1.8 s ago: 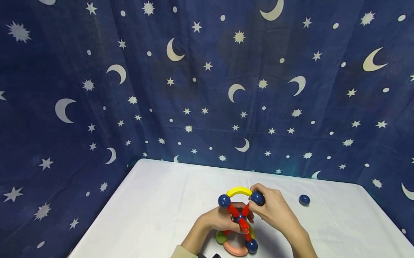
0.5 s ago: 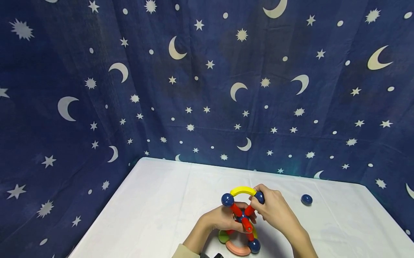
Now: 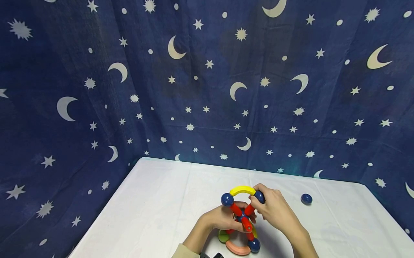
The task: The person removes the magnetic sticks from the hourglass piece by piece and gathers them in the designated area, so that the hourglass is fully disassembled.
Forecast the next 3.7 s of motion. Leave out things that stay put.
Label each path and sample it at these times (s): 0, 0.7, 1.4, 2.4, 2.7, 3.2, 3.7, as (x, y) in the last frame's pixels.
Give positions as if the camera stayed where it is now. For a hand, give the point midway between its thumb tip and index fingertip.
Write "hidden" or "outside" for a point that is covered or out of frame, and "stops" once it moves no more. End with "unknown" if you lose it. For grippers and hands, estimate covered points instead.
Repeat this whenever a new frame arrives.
dark blue magnetic ball: (259, 196) (260, 197) (262, 197) (265, 191) (273, 186) (316, 189) (321, 203)
right hand: (253, 198) (252, 199) (254, 199) (256, 188) (265, 183) (315, 187) (327, 202)

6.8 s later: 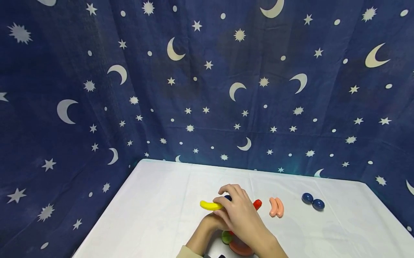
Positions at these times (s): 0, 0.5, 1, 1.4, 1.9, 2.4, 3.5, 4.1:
yellow curved magnetic stick: (211, 206) (213, 197) (220, 190) (221, 190) (222, 192) (222, 192) (289, 192) (289, 204)
right hand: (215, 209) (218, 201) (222, 196) (224, 195) (226, 196) (227, 195) (288, 191) (290, 204)

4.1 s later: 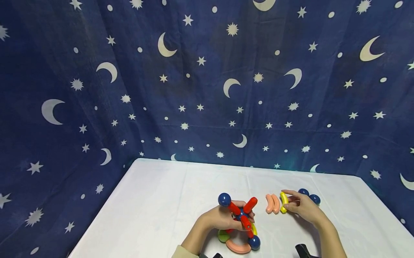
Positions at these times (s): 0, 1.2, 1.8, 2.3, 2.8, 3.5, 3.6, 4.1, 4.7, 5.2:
dark blue magnetic ball: (224, 200) (224, 200) (224, 200) (224, 200) (227, 201) (230, 202) (230, 202) (232, 202) (243, 192) (298, 180)
right hand: (286, 201) (286, 203) (251, 185) (225, 203) (227, 203) (230, 205) (230, 205) (230, 204) (240, 195) (299, 181)

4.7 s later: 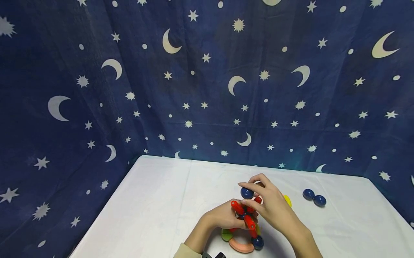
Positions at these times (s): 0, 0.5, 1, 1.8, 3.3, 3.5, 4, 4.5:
dark blue magnetic ball: (247, 192) (304, 180) (318, 201) (311, 202) stops
right hand: (244, 194) (304, 181) (319, 198) (314, 201) (258, 203) (252, 209) (253, 214) (252, 216)

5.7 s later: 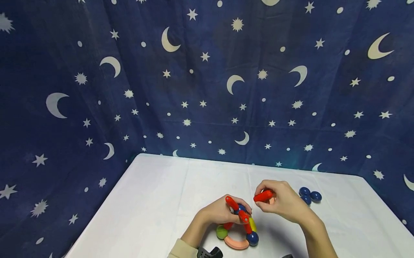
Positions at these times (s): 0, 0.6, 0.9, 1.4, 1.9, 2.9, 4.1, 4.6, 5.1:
red magnetic stick: (263, 196) (281, 193) (292, 200) (299, 212) (300, 213) (303, 213) (304, 210) stops
right hand: (258, 204) (277, 196) (288, 202) (295, 215) (297, 213) (306, 212) (308, 214) (262, 211) (245, 224)

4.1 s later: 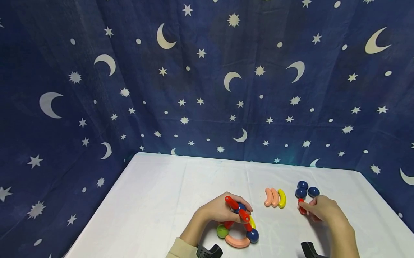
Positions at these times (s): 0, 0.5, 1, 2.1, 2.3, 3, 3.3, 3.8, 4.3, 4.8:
red magnetic stick: (244, 216) (244, 216) (244, 216) (253, 204) (263, 202) (292, 201) (303, 202) (310, 209) stops
right hand: (307, 210) (260, 208) (243, 221) (252, 211) (259, 205) (294, 201) (305, 201) (313, 207) stops

